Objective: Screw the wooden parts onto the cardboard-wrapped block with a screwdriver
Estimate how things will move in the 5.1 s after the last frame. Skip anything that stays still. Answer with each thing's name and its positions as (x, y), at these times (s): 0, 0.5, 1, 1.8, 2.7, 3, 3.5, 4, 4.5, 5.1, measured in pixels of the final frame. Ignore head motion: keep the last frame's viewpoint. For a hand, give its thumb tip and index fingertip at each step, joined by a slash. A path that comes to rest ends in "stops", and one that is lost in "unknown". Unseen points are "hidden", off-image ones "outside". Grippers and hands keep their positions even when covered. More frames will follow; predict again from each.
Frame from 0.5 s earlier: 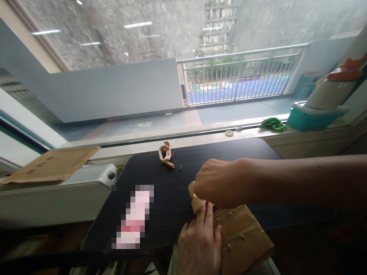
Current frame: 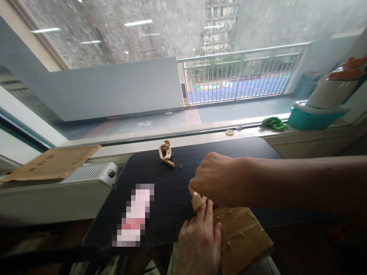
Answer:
right hand: (211, 197)/(209, 198) (205, 192)/(208, 193) (208, 191)/(211, 193) (211, 194)/(214, 196) (211, 190)/(214, 196) (208, 188)/(213, 187) (211, 196)/(213, 197) (212, 196)/(212, 205) (212, 195)/(215, 204) (211, 196)/(212, 198)

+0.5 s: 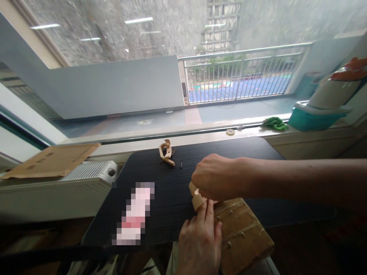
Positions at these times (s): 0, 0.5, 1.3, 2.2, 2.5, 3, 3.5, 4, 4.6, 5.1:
right hand: (206, 191)/(210, 192) (210, 191)/(213, 192) (212, 194)/(216, 195) (213, 190)/(216, 195) (209, 187)/(214, 186) (213, 195)/(215, 196) (213, 195)/(214, 204) (213, 194)/(217, 203) (212, 195)/(213, 197) (212, 195)/(214, 197)

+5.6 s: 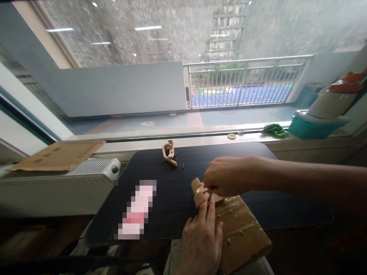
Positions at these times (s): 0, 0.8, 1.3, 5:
right hand: (217, 189)/(220, 192) (217, 190)/(219, 189) (214, 194)/(219, 193) (213, 197)/(217, 197)

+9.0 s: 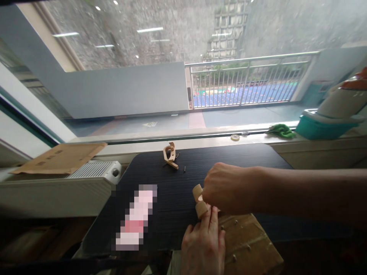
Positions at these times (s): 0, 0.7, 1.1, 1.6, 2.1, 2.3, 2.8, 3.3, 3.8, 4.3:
left hand: (216, 231)/(216, 215) (215, 231)/(217, 216) (215, 230)/(216, 206) (215, 231)/(219, 219) (216, 230)/(216, 207) (216, 229)/(216, 206) (216, 229)/(216, 208) (217, 230)/(216, 205) stops
right hand: (220, 202)/(221, 206) (223, 205)/(222, 210) (210, 199)/(216, 194) (212, 207)/(214, 213) (224, 197)/(222, 201) (221, 197)/(225, 201) (223, 203)/(224, 205) (225, 197)/(222, 197) (218, 197)/(223, 197) (217, 194)/(226, 196)

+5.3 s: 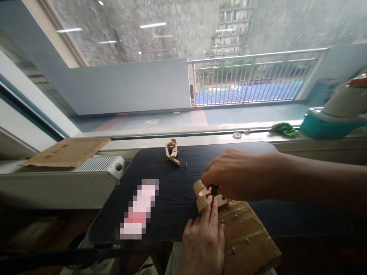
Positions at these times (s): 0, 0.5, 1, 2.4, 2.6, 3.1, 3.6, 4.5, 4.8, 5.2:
black-handled screwdriver: (214, 190) (216, 190) hidden hidden hidden hidden (213, 192) (216, 187) (221, 185) (220, 185)
left hand: (216, 225)/(216, 201) (216, 224)/(216, 204) (216, 224)/(217, 205) (216, 224)/(218, 210) (216, 224)/(217, 208) (216, 224)/(217, 204) (216, 225)/(216, 205) (215, 227)/(215, 201) stops
right hand: (224, 190)/(222, 192) (219, 193)/(226, 194) (221, 196)/(227, 201) (228, 198)/(229, 205) (224, 200)/(223, 203) (220, 198)/(218, 198) (217, 198)/(223, 197) (222, 188)/(221, 191) (221, 190)/(207, 178) (220, 189)/(207, 173)

